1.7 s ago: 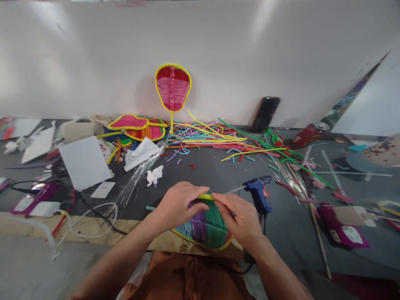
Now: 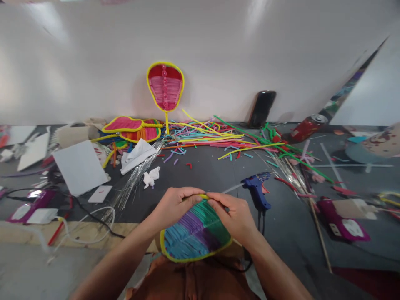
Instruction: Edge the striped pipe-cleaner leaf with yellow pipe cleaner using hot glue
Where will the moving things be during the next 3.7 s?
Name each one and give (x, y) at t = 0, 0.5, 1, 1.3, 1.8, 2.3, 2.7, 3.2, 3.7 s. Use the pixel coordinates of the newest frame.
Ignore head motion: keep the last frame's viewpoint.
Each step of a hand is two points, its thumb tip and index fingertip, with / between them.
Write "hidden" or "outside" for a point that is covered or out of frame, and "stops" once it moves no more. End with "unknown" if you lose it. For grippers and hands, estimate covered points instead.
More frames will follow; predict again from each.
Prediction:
blue hot glue gun: (256, 187) (256, 183) (265, 182) (292, 191) (243, 208) (243, 211) (244, 210) (274, 190) (265, 190)
left hand: (201, 196)/(206, 195) (194, 188)/(196, 190) (189, 190)/(193, 191) (189, 193)/(194, 194) (191, 205)/(198, 203) (191, 209)/(199, 206) (192, 207)/(200, 205) (191, 202)/(198, 202) (194, 203)/(200, 202)
right hand: (211, 200)/(203, 195) (255, 192)/(258, 186) (265, 188)/(270, 177) (287, 194)/(275, 200) (244, 219)/(231, 205) (243, 223)/(229, 218) (245, 224)/(230, 214) (267, 198)/(266, 181) (225, 206)/(215, 192)

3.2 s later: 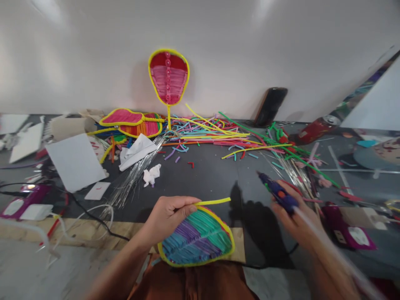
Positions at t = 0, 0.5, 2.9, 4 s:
blue hot glue gun: (281, 195) (271, 195) stops
left hand: (195, 206)/(201, 204) (197, 207)/(203, 205) (197, 200)/(200, 200) (197, 216)/(197, 181)
right hand: (273, 203)/(273, 185) (232, 213)/(222, 198) unknown

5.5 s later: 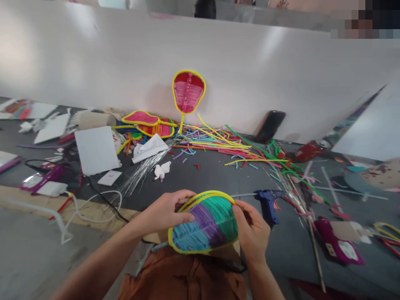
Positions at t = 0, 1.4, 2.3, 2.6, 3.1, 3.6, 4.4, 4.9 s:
striped pipe-cleaner leaf with yellow edging: (204, 223) (202, 227) (198, 234) (197, 232) (194, 232) (193, 227) (209, 218) (207, 214)
left hand: (196, 220)/(200, 201) (208, 200)/(207, 205) (213, 205)/(214, 210) (209, 203)/(211, 209) (215, 207)/(216, 212) (211, 199)/(208, 205) (216, 185)/(211, 193) (215, 185)/(212, 192)
right hand: (235, 206)/(233, 202) (218, 202)/(211, 202) (221, 211)/(216, 202) (224, 213)/(218, 207) (220, 212)/(213, 208) (221, 212)/(218, 199) (226, 182)/(217, 182) (220, 190)/(216, 186)

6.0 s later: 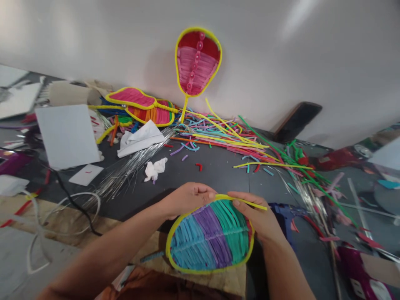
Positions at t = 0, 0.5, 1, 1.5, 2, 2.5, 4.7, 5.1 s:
striped pipe-cleaner leaf with yellow edging: (210, 236) (208, 238) (212, 235) (210, 232) (207, 233) (204, 229) (157, 216) (160, 218)
blue hot glue gun: (284, 217) (284, 217) (284, 217) (284, 217) (284, 217) (285, 213) (251, 201) (248, 201)
left hand: (218, 194)/(220, 201) (219, 199)/(221, 199) (219, 200)/(223, 197) (217, 199)/(217, 196) (215, 191)/(211, 189) (216, 188)/(211, 184) (202, 187)/(209, 192) (205, 188)/(212, 191)
right hand: (231, 201)/(228, 194) (234, 196)/(226, 193) (238, 196)/(231, 194) (232, 202)/(223, 193) (270, 187)/(248, 182) (292, 222)/(296, 211) (261, 215)/(241, 220) (258, 215)/(240, 221)

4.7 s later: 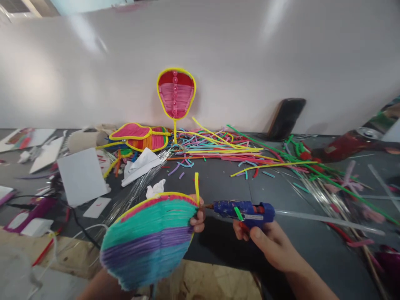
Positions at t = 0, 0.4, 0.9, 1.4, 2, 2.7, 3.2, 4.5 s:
striped pipe-cleaner leaf with yellow edging: (150, 240) (149, 242) (149, 243) (180, 252) (214, 263) (201, 252) (205, 268) (209, 267)
blue hot glue gun: (245, 212) (241, 213) (240, 212) (239, 213) (268, 188) (258, 194) stops
right hand: (251, 227)/(238, 235) (246, 228)/(236, 236) (243, 227)/(237, 237) (243, 227)/(238, 239) (266, 195)/(271, 179) (254, 208)/(243, 199) (257, 202)/(246, 193) (226, 224)/(218, 218)

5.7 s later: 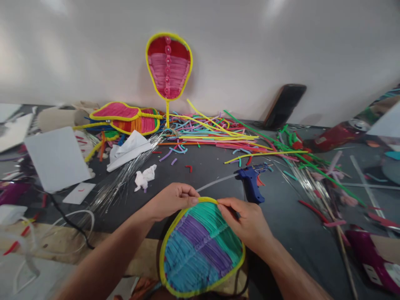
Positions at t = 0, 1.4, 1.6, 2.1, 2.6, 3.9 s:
striped pipe-cleaner leaf with yellow edging: (202, 247) (200, 255) (200, 252) (201, 251) (200, 250) (198, 245)
blue hot glue gun: (249, 181) (249, 181) (249, 181) (249, 181) (250, 177) (269, 207)
left hand: (203, 202)/(200, 203) (210, 214)/(208, 209) (209, 212)/(206, 209) (210, 210)/(208, 204) (210, 208)/(208, 204) (201, 202)/(200, 197)
right hand: (221, 205)/(214, 205) (213, 214)/(208, 210) (215, 214)/(211, 203) (220, 211)/(212, 206) (242, 182)/(254, 168) (279, 219)/(248, 197)

